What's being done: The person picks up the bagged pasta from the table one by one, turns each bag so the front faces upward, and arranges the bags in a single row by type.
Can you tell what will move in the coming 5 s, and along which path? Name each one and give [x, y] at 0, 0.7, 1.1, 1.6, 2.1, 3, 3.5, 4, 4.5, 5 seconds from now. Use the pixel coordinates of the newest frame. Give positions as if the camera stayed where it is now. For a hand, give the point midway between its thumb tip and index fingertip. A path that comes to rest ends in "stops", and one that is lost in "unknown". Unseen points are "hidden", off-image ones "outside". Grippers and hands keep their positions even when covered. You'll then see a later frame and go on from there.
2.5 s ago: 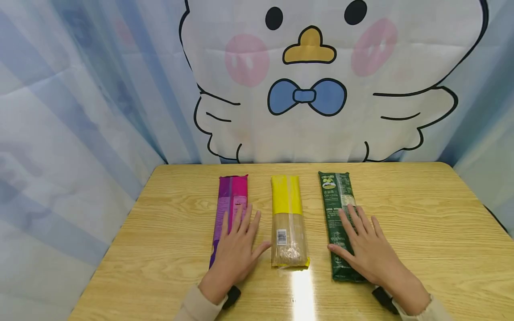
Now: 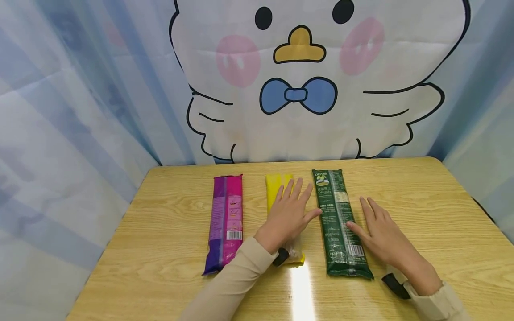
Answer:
left hand: [317, 196] [323, 186] [320, 178] [320, 178] [319, 184] [321, 190] [321, 189] [321, 187] [326, 182] [327, 182]
right hand: [353, 209] [356, 211] [354, 214] [351, 218] [350, 221] [350, 225] [350, 222] [351, 219] [351, 216] [346, 214]

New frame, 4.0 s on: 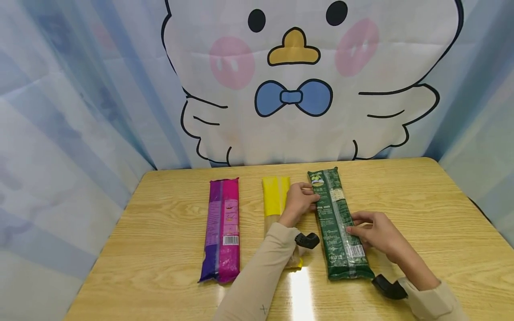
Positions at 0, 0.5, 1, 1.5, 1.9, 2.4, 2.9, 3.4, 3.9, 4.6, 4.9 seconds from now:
green Olivoila spaghetti bag: [337, 220] [340, 218] [339, 216] [340, 217] [339, 216] [340, 215] [343, 213] [345, 209] [347, 203] [344, 204] [343, 205]
left hand: [317, 190] [322, 184] [324, 185] [325, 186] [323, 185] [325, 184] [328, 183] [330, 182] [331, 184] [337, 188] [340, 190]
right hand: [348, 221] [349, 219] [343, 217] [341, 220] [349, 212] [346, 211] [348, 211] [350, 207] [352, 204] [348, 204] [348, 206]

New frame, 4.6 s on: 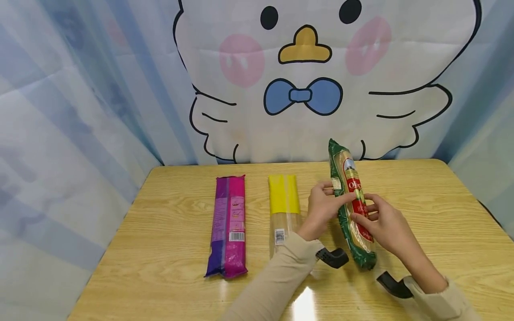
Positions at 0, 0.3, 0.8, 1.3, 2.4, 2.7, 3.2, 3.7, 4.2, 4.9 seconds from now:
green Olivoila spaghetti bag: [352, 204] [351, 205] [349, 203] [348, 204] [353, 208] [354, 207] [357, 201] [357, 204] [356, 210] [354, 217]
left hand: [345, 188] [348, 189] [345, 189] [342, 188] [345, 190] [346, 189] [343, 187] [341, 188] [340, 194] [341, 203]
right hand: [356, 204] [356, 206] [352, 207] [359, 202] [365, 202] [365, 201] [368, 195] [370, 197] [368, 202] [365, 211]

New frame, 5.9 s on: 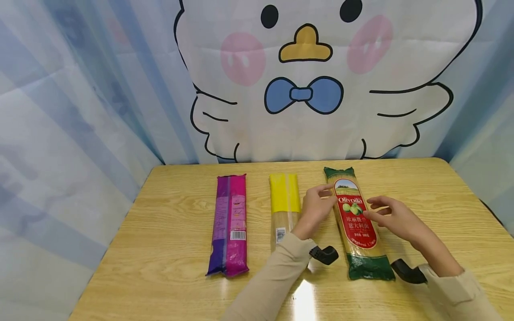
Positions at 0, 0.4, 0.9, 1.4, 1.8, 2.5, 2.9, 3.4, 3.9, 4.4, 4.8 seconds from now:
left hand: [336, 191] [327, 189] [311, 188] [291, 188] [276, 192] [270, 198] [269, 201] [273, 203] stops
right hand: [364, 207] [354, 202] [343, 199] [333, 199] [324, 202] [314, 207] [307, 210] [301, 212] stops

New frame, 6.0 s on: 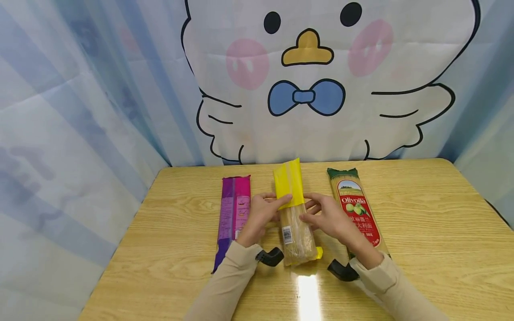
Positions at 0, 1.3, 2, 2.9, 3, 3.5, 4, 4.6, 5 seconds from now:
yellow and clear spaghetti bag: [294, 212] [293, 208] [292, 205] [296, 205] [296, 204] [298, 202] [295, 205] stops

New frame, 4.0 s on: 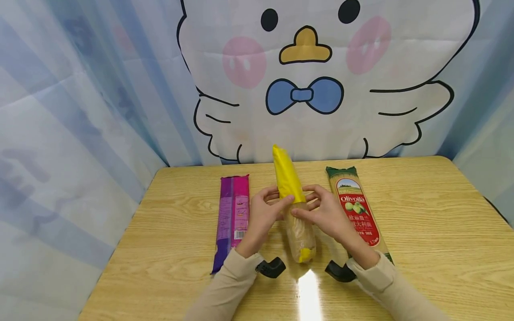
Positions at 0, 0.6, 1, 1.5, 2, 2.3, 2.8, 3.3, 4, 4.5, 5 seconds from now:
left hand: [289, 190] [291, 189] [289, 189] [284, 188] [286, 189] [288, 189] [288, 192] [286, 198] [285, 199] [287, 201] [288, 204]

